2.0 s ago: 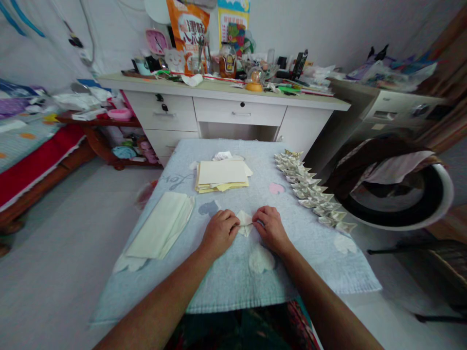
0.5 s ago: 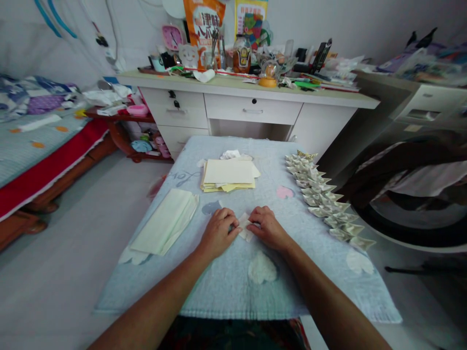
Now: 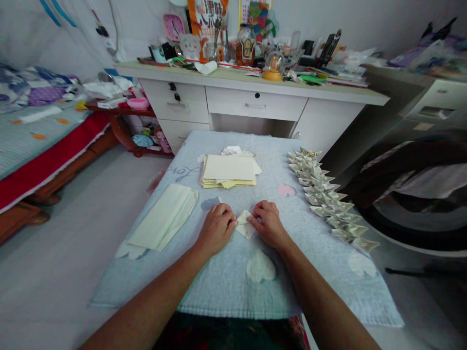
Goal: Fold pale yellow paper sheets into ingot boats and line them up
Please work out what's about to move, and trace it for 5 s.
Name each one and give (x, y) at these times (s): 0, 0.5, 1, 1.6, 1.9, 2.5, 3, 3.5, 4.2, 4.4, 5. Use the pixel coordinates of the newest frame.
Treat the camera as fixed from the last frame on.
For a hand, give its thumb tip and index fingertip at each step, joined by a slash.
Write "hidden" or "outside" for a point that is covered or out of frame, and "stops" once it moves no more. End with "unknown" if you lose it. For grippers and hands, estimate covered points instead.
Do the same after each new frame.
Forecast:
left hand: (236, 222)/(236, 224) (237, 222)/(236, 224) (237, 223)/(237, 225) (236, 220)/(235, 224) (236, 220)/(235, 223) (234, 220)/(232, 223) (229, 216)/(229, 220) (234, 224)/(233, 224) (233, 223)/(233, 225) (230, 223)/(231, 226) (228, 232)/(237, 229)

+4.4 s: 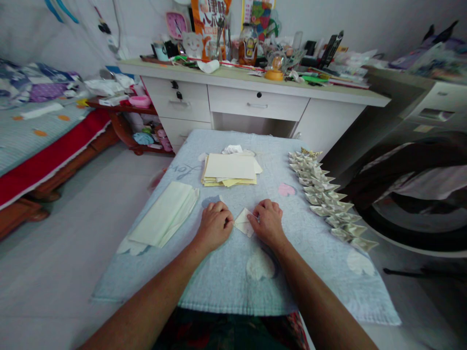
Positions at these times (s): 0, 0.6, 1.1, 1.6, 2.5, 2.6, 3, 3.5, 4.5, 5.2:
left hand: (231, 221)/(232, 224) (228, 230)/(238, 227) (246, 233)/(251, 228) (246, 234)/(252, 224) (246, 233)/(252, 222) (246, 233)/(252, 223) (246, 233)/(251, 224) (246, 233)/(253, 223) (233, 222)/(233, 224) (234, 218)/(231, 217)
right hand: (249, 215)/(254, 217) (249, 216)/(254, 217) (250, 216)/(254, 217) (257, 216)/(258, 218) (254, 218)/(258, 206) (255, 217)/(258, 204) (263, 217)/(258, 202) (253, 218)/(246, 216) (245, 219)/(246, 215) (240, 220)/(245, 214)

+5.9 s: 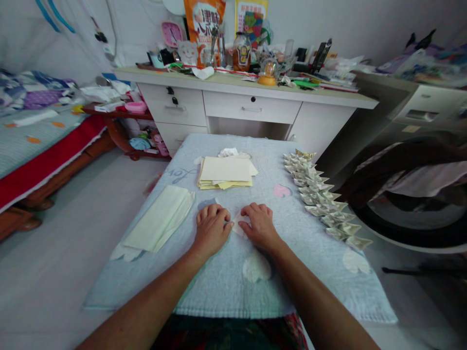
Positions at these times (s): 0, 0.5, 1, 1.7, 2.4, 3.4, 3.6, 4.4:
small folded pale yellow paper: (237, 226) (239, 226) (242, 225) (242, 225) (243, 225) (248, 213) stops
left hand: (231, 223)/(229, 221) (233, 222)/(230, 221) (232, 223)/(234, 209) (234, 224)/(238, 215) (237, 226)/(241, 209) (243, 215)/(245, 211) (240, 214)/(243, 214) (241, 221)/(242, 222)
right hand: (241, 222)/(241, 216) (241, 222)/(242, 216) (249, 222)/(244, 211) (245, 221)/(246, 212) (246, 216)/(246, 216) (253, 214)/(248, 210) (258, 217)/(250, 208) (259, 218)/(253, 217)

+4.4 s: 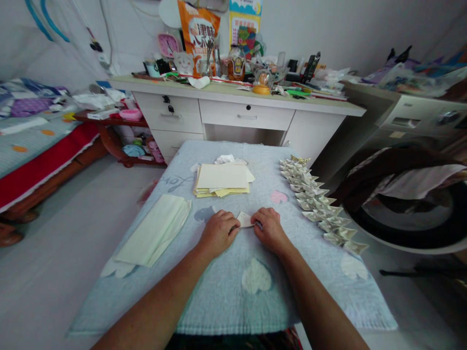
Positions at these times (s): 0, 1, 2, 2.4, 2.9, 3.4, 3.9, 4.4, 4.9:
left hand: (239, 229)/(240, 230) (235, 224)/(235, 227) (237, 221)/(234, 224) (238, 221)/(234, 223) (237, 221)/(240, 217) (240, 221)/(244, 220) (241, 221)/(245, 221) (241, 222)/(244, 219) (232, 225)/(237, 219)
right hand: (257, 226)/(251, 224) (253, 218)/(254, 221) (251, 217)/(255, 220) (251, 217)/(255, 220) (252, 217)/(255, 219) (260, 213)/(260, 216) (257, 219)/(257, 216) (249, 221)/(246, 219) (244, 221)/(245, 221)

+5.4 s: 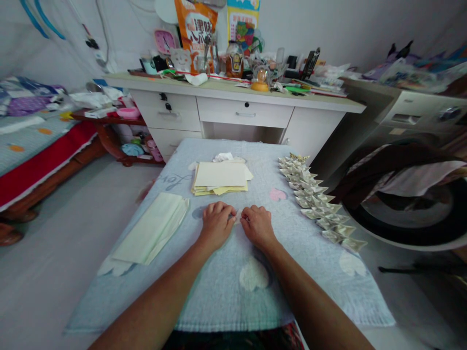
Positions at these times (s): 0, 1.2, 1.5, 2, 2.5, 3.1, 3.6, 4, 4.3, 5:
small folded pale yellow paper: (238, 217) (243, 217) (242, 217) (242, 218) (244, 212) (243, 214) (239, 217) (238, 216) (239, 217) (244, 224)
left hand: (234, 218)/(235, 215) (234, 222)/(242, 213) (238, 223)/(240, 210) (237, 219)/(236, 220) (238, 215)/(241, 207) (242, 219)/(243, 208) (236, 220)/(237, 212) (235, 214)/(233, 210) (238, 213)/(233, 209) (239, 212)/(240, 215)
right hand: (243, 219)/(243, 219) (255, 216)/(255, 210) (248, 223)/(246, 211) (245, 220)/(247, 214) (242, 218)/(244, 216) (243, 217)/(245, 216) (247, 222)/(245, 218) (248, 218)/(239, 214) (248, 223)/(240, 211) (241, 223)/(239, 220)

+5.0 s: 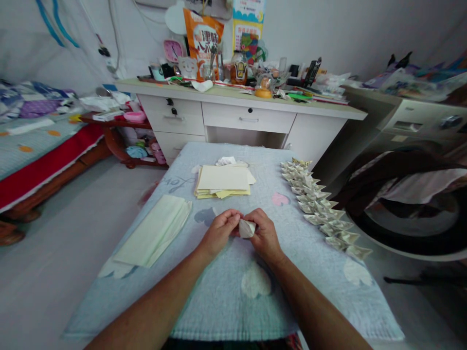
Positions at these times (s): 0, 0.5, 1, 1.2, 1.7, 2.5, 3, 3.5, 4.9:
left hand: (242, 216)/(243, 219) (243, 220)/(243, 225) (241, 223)/(242, 227) (242, 222)/(241, 225) (244, 224)/(244, 225) (248, 232)/(243, 235) (249, 232)/(242, 239) (247, 231)/(245, 228) (241, 226)/(245, 223)
right hand: (243, 227)/(241, 224) (248, 225)/(243, 227) (246, 224)/(245, 229) (242, 227)/(247, 228) (245, 223)/(247, 226) (245, 223)/(247, 230) (247, 224)/(247, 228) (248, 221)/(250, 228) (252, 222)/(251, 221)

